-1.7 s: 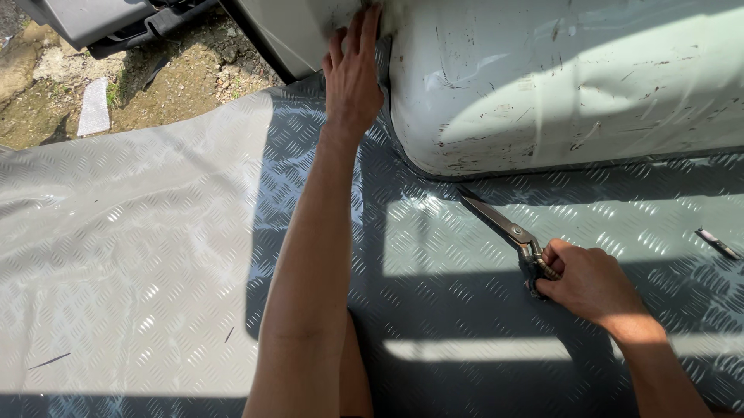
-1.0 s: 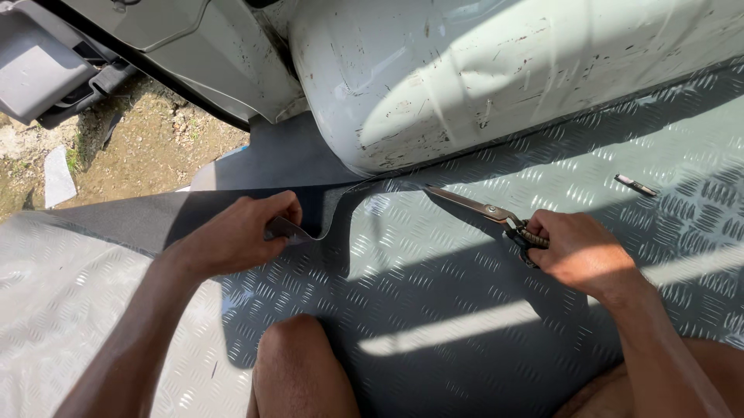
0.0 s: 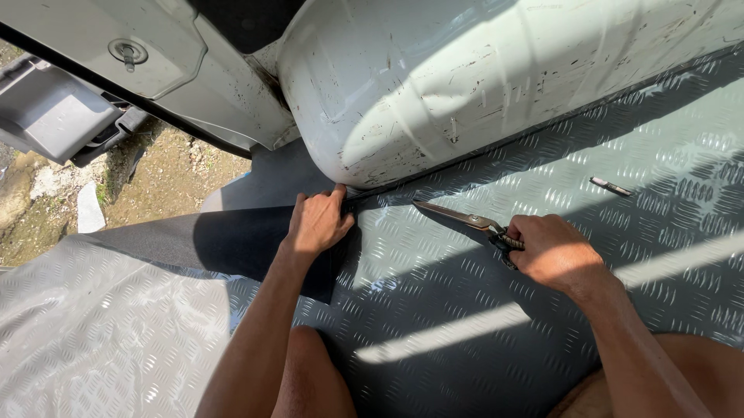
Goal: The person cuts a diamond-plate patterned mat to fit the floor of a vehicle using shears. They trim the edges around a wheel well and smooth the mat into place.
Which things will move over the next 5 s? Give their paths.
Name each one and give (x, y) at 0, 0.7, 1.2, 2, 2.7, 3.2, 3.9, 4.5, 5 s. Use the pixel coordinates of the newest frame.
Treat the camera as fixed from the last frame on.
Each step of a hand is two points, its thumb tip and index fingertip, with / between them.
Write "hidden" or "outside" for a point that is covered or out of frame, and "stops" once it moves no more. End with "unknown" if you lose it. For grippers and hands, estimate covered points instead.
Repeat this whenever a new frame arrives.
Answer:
large metal shears: (478, 222) (497, 217) (497, 173) (486, 158) (490, 158) (485, 159) (490, 159) (491, 157) (485, 161)
grey diamond-plate mat: (343, 293) (365, 295) (356, 281) (353, 279) (356, 284) (354, 285) stops
left hand: (350, 216)/(339, 194) (399, 208)/(382, 193) (410, 198)/(406, 182) (406, 193)/(411, 188) (407, 193)/(409, 189) (407, 194)/(410, 188) (409, 194)/(409, 189) (408, 194)/(409, 189) (406, 196)/(402, 190)
right hand: (513, 257)/(517, 246) (536, 252)/(538, 235) (546, 197)/(537, 174) (538, 166)/(526, 142) (546, 166)/(532, 147) (541, 169)/(523, 145) (547, 169)/(535, 149) (547, 162)/(530, 145) (542, 167)/(527, 151)

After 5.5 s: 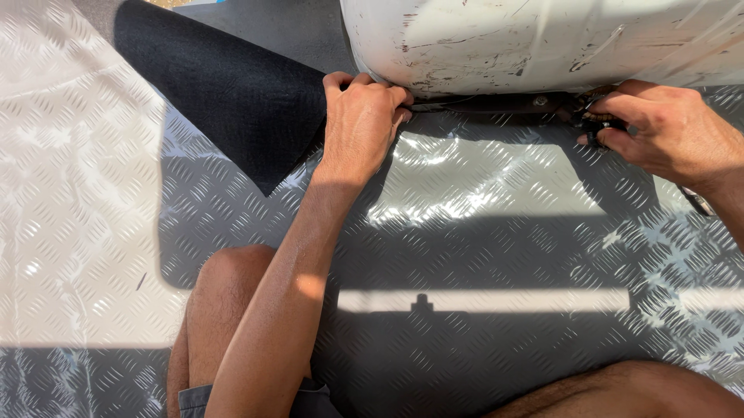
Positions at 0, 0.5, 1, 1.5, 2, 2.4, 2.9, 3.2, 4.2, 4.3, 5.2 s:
large metal shears: (538, 103) (533, 105) (480, 133) (534, 105) (523, 104) (519, 103) (518, 108) (516, 109) (503, 110) (502, 110) (485, 114)
left hand: (410, 114)/(406, 104) (410, 111)/(408, 103) (408, 110)/(407, 105) (408, 108)/(410, 105) (405, 107)/(411, 107) (405, 107)/(411, 107) (379, 100)/(396, 92) (351, 88)/(362, 85) (347, 88)/(363, 86) (348, 87)/(363, 87) (352, 81)/(365, 82)
right hand: (603, 139)/(598, 112) (596, 141)/(595, 117) (550, 157)/(542, 132) (600, 144)/(600, 110) (584, 141)/(589, 108) (580, 139)/(582, 111) (576, 143)/(575, 119) (574, 147)/(575, 120) (556, 151)/(557, 127) (554, 149)/(556, 126) (532, 157)/(535, 131)

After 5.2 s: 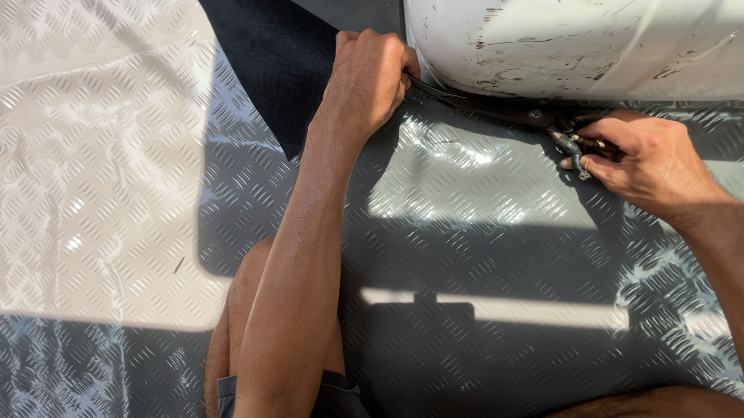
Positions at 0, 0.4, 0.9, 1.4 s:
large metal shears: (534, 115) (529, 114) (516, 116) (511, 115)
left hand: (400, 73)/(413, 75) (398, 71)/(412, 72) (407, 63)/(414, 66) (403, 68)/(407, 56)
right hand: (582, 163)/(587, 137) (572, 162)/(579, 141) (561, 162)/(565, 141) (556, 162)/(560, 140)

